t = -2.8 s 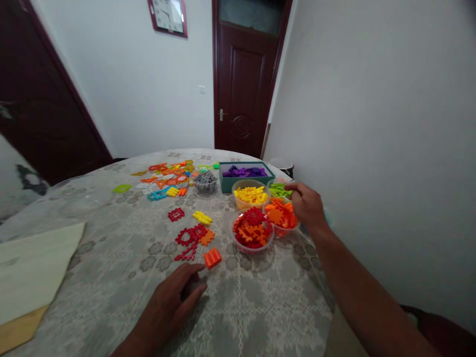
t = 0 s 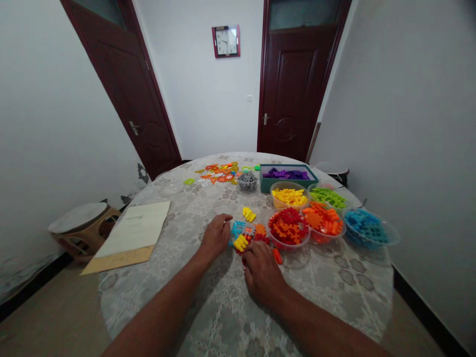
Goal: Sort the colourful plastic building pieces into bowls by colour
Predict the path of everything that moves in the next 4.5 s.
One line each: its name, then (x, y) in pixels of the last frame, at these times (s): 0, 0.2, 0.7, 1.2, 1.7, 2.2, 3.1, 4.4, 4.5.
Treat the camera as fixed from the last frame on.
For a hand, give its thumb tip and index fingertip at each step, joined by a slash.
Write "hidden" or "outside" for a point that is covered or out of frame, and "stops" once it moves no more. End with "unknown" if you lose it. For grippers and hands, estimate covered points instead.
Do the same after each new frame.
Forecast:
yellow ribbed piece: (248, 215) (248, 215) (248, 216) (230, 227) (243, 248) (268, 226) hidden hidden hidden
yellow ribbed block: (241, 243) (241, 243) (241, 243) (241, 243) (241, 243) (241, 244) (245, 232) hidden hidden
left hand: (227, 223)/(234, 220) (230, 217)/(234, 215) (248, 220)/(251, 214) (235, 234)/(233, 220) (241, 254)/(246, 232) (244, 254)/(243, 237) (245, 243)/(248, 227) (217, 230)/(219, 225) (217, 231)/(219, 225)
right hand: (249, 267)/(241, 260) (249, 267)/(241, 260) (248, 267)/(240, 260) (251, 262)/(242, 258) (251, 257)/(244, 240) (274, 234)/(269, 223) (262, 223)/(258, 217) (241, 220)/(235, 218) (239, 222)/(233, 219)

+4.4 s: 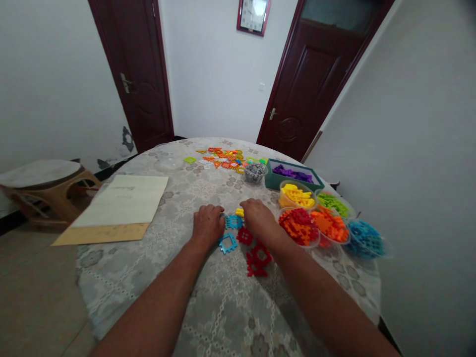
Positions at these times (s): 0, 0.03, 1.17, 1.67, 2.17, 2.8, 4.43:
blue toothed square: (234, 222) (234, 222) (235, 222) (228, 197) (256, 221) (247, 228) hidden
blue toothed ring piece: hidden hidden hidden (218, 214) (232, 226) (238, 231) (237, 228)
left hand: (221, 218)/(223, 212) (221, 218)/(223, 213) (232, 231)/(229, 219) (224, 201)/(230, 210) (237, 209)/(243, 220) (253, 221)/(251, 220) (250, 216)/(247, 215)
right hand: (250, 211)/(242, 208) (247, 213)/(240, 209) (263, 215)/(257, 209) (258, 227)/(256, 212) (263, 221)/(259, 214) (252, 231)/(250, 223) (399, 242)/(391, 236)

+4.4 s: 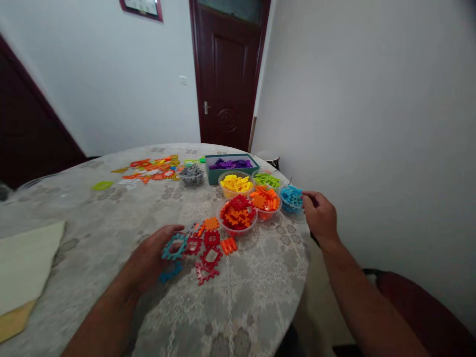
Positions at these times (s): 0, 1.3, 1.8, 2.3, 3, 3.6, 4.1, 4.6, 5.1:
blue toothed ring piece: (175, 247) (199, 260) (265, 218) (298, 192) hidden hidden hidden hidden hidden
blue toothed square frame: (171, 272) (212, 260) (264, 219) (298, 193) hidden hidden hidden hidden hidden
grey toothed piece: (192, 230) (192, 230) (192, 230) (192, 230) (192, 230) (192, 230) (189, 235) (192, 198) (192, 165)
left hand: (181, 229)/(183, 228) (196, 276)/(197, 252) (202, 242)/(200, 227) (185, 236)/(183, 229) (182, 236)/(181, 228) (187, 245)/(189, 234) (183, 247)/(187, 241) (183, 248)/(189, 238) (182, 248)/(187, 243)
right hand: (306, 197)/(303, 194) (219, 254)/(216, 260) (272, 214)/(269, 208) (300, 192)/(297, 191) (312, 198)/(307, 196) (207, 240)/(200, 233) (197, 234)/(194, 232) (195, 197)/(190, 195) (188, 163)/(193, 162)

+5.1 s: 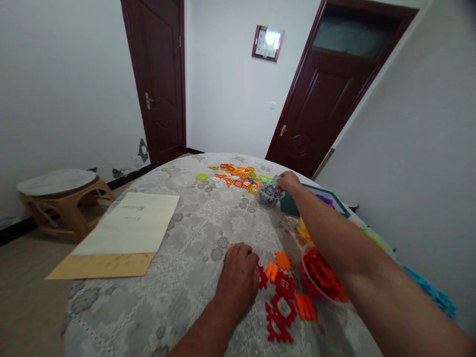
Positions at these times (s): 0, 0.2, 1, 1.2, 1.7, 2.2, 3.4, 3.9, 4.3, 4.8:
large orange ribbed block: (305, 307) (305, 307) (300, 306) (307, 317) (395, 278) hidden hidden hidden hidden hidden
small orange ribbed block: (272, 272) (272, 272) (274, 273) (275, 275) (269, 268) (283, 274) hidden hidden hidden hidden
orange toothed square: (283, 261) (283, 261) (283, 261) (283, 261) (283, 261) (283, 261) (283, 261) (283, 261) (283, 256) (270, 252)
left hand: (253, 268)/(259, 265) (253, 267)/(260, 264) (271, 284)/(280, 272) (271, 284)/(275, 277) (269, 275)/(271, 264) (280, 285)/(282, 260) (260, 266)/(262, 258) (256, 266)/(263, 259) (256, 264)/(261, 257) (258, 264)/(262, 262)
right hand: (272, 180)/(276, 180) (272, 181)/(276, 180) (318, 329)/(296, 297) (313, 334)/(300, 306) (394, 283)/(390, 263) (323, 321)/(310, 295) (394, 288)/(381, 274) (278, 286)/(278, 259) (275, 274)/(272, 262) (275, 264)/(274, 256)

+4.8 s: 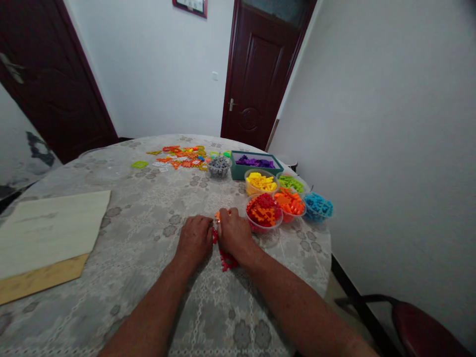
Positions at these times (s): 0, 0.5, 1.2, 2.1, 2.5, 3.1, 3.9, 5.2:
orange toothed square: (219, 215) (272, 200) stops
red toothed square frame: (215, 237) (215, 237) (214, 235) (238, 243) (248, 236) (273, 211) hidden hidden
red toothed ring piece: (235, 247) (235, 247) (235, 248) (240, 244) (249, 235) (273, 212) hidden hidden
red toothed triangle: (226, 264) (226, 264) (226, 264) (226, 264) (226, 264) (230, 262) hidden (226, 228)
left hand: (210, 228)/(214, 226) (214, 234)/(218, 227) (212, 242)/(219, 228) (232, 250)/(246, 226) (243, 253)/(247, 225) (229, 272)/(230, 257) (225, 239)/(227, 232) (232, 234)/(229, 222)
right hand: (223, 223)/(222, 217) (274, 207)/(272, 194) (238, 259)/(234, 241) (238, 252)/(239, 232) (251, 237)/(251, 224) (273, 213)/(268, 208) (271, 203)/(266, 202) (235, 285)/(235, 285)

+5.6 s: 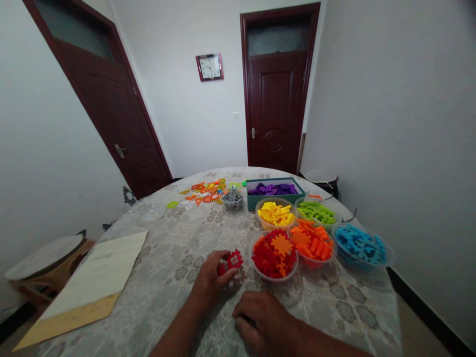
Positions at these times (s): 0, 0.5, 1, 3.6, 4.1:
red toothed window square: (234, 260) (260, 236) (263, 236) hidden hidden
red toothed triangle: (226, 266) (253, 240) (261, 239) hidden hidden
left hand: (234, 268)/(232, 257) (263, 242)/(260, 235) (266, 240)/(267, 233) (254, 242)/(254, 228) (257, 249)/(257, 254)

